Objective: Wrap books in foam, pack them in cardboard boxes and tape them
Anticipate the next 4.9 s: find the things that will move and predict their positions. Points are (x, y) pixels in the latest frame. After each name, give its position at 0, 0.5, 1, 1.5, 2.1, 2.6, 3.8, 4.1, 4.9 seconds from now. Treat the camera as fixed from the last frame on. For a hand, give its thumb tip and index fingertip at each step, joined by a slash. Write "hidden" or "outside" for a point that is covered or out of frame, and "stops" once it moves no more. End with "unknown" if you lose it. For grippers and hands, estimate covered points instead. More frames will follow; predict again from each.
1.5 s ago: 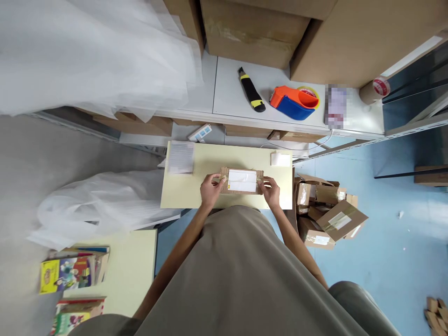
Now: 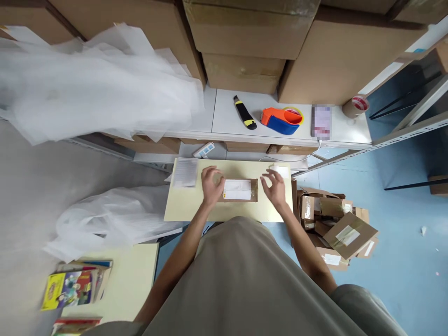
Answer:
orange and blue tape dispenser: (282, 120) (281, 119) (257, 168) (231, 191) (208, 208) (212, 217) (217, 191) (217, 190) (215, 195)
left hand: (221, 176)/(222, 174) (262, 137)/(266, 137) (247, 189)/(248, 186) (223, 209)/(224, 207) (192, 215)/(192, 203) (174, 211)/(189, 206) (212, 186)/(214, 191) (218, 189)/(219, 190) (227, 199)/(227, 183)
right hand: (262, 177)/(261, 176) (276, 121)/(281, 116) (253, 179)/(259, 176) (223, 203)/(231, 197) (209, 221)/(220, 208) (206, 231)/(217, 215) (206, 194)/(229, 195) (208, 192)/(225, 194) (205, 199)/(224, 198)

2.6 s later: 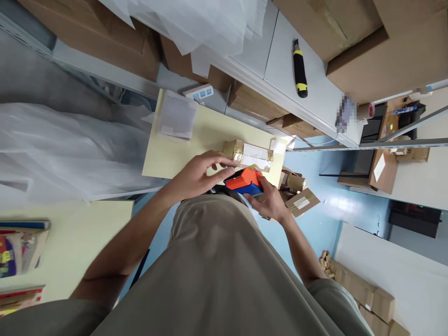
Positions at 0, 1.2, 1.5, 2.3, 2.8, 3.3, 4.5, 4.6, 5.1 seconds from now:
orange and blue tape dispenser: (245, 181) (266, 157) (262, 155) (257, 160) (273, 162) (267, 165) (293, 172) (288, 171) (277, 167)
left hand: (238, 171)/(238, 166) (229, 147)/(226, 152) (229, 151)/(228, 152) (242, 164)/(244, 148) (238, 163)/(242, 150) (241, 160)/(237, 146) unknown
right hand: (242, 194)/(250, 180) (258, 157)/(280, 164) (254, 155)/(272, 162) (249, 162)/(268, 164) (263, 165)/(281, 167) (263, 167)/(271, 167) (293, 173)/(297, 176) (288, 172)/(291, 174) (278, 170)/(280, 169)

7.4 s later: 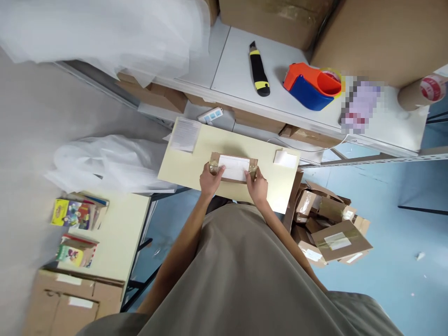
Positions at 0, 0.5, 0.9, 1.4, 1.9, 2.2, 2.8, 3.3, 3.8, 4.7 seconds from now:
small cardboard box with white labels: (234, 168) (237, 159) (237, 162) (237, 162) (236, 158) (238, 155) (239, 156) (243, 164) stops
book wrapped in white foam: (185, 135) (185, 135) (185, 135) (185, 135) (185, 135) (185, 135) (185, 135) (182, 136) (186, 138) (179, 148)
left hand: (222, 166)/(215, 165) (216, 171)/(217, 167) (212, 173)/(216, 167) (215, 160)/(216, 151) (213, 166)/(216, 161) (217, 157)/(216, 157) (209, 152)/(209, 154) (177, 145)/(178, 142) (178, 147)/(178, 141) (165, 134)/(177, 142)
right hand: (247, 170)/(253, 166) (258, 174)/(256, 171) (259, 178)/(256, 177) (256, 167)/(255, 168) (256, 173)/(254, 174) (258, 162)/(257, 167) (264, 163)/(262, 170) (189, 144)/(193, 142) (185, 141)/(189, 144) (170, 155)/(182, 150)

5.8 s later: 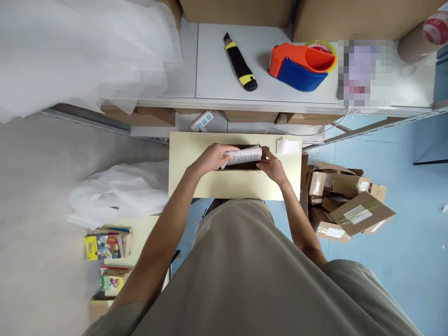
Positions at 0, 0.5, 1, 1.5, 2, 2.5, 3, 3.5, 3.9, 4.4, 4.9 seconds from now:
small cardboard box with white labels: (244, 163) (242, 159) (239, 162) (238, 158) (239, 156) (238, 156) (238, 156) (237, 156) (238, 159) (244, 168) (245, 170)
book wrapped in white foam: (242, 156) (245, 159) (240, 156) (230, 153) (230, 153) hidden hidden hidden hidden hidden hidden
left hand: (233, 158)/(237, 151) (239, 163)/(242, 159) (233, 166)/(238, 158) (224, 165)/(219, 152) (226, 163)/(214, 145) (222, 160)/(219, 144) (221, 160)/(219, 152) (220, 156)/(221, 154) (219, 158)/(220, 157) (224, 166)/(226, 165) (226, 166)/(227, 168)
right hand: (256, 165)/(259, 149) (258, 165)/(257, 151) (265, 159)/(267, 153) (254, 159)/(256, 152) (250, 162)/(254, 156) (256, 158)/(264, 140) (256, 156)/(256, 146) (254, 155)/(256, 156) (256, 158)/(258, 159) (262, 168)/(264, 169) (264, 170)/(265, 172)

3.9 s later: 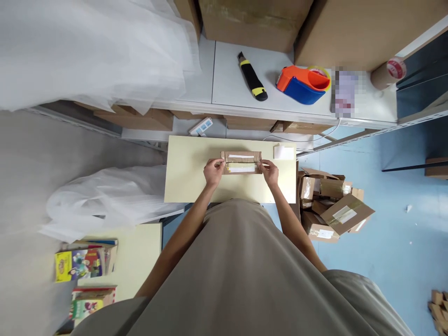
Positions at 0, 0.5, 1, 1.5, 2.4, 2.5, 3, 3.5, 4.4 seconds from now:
small cardboard box with white labels: (242, 162) (248, 171) (248, 173) (249, 173) (238, 170) stops
orange and blue tape dispenser: (303, 84) (303, 84) (303, 84) (303, 84) (294, 93) (286, 115) (249, 169) (237, 185) (232, 188)
left hand: (223, 162)/(224, 161) (229, 169)/(230, 169) (231, 170)/(231, 171) (231, 168)/(233, 167) (272, 141)/(275, 136) (268, 155)/(267, 150) (247, 186)/(242, 184) (214, 176)/(219, 176) (209, 178)/(213, 182)
right hand: (259, 161)/(260, 163) (265, 171)/(265, 172) (266, 172)/(266, 175) (270, 170)/(268, 172) (291, 106)/(299, 99) (283, 125)/(289, 120) (247, 181)/(248, 174) (234, 195)/(243, 186) (222, 191)/(240, 190)

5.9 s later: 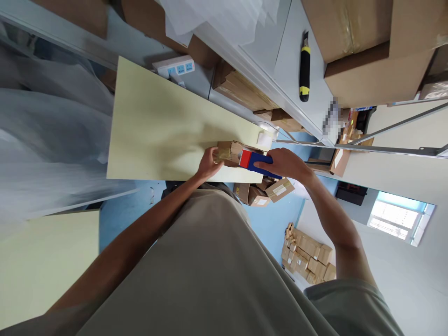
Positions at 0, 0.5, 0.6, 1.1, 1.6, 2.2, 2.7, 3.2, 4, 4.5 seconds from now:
small cardboard box with white labels: (234, 154) (244, 154) (244, 154) (245, 153) (243, 156) (241, 157) (237, 156) (238, 158) (235, 155) (240, 156)
left hand: (225, 162)/(219, 148) (236, 159)/(241, 133) (234, 158)/(241, 134) (239, 158)/(239, 134) (234, 156)/(239, 133) (233, 155)/(227, 142) (250, 169)/(262, 163) (251, 166)/(258, 160) (247, 169)/(254, 166) (242, 171)/(249, 168)
right hand: (252, 164)/(268, 168) (251, 165)/(265, 167) (251, 166)/(266, 168) (250, 165)/(263, 166) (259, 161)/(273, 164) (260, 163)/(271, 162) (261, 160)/(270, 157) (263, 165)/(269, 157) (262, 163)/(273, 162) (262, 165)/(269, 166)

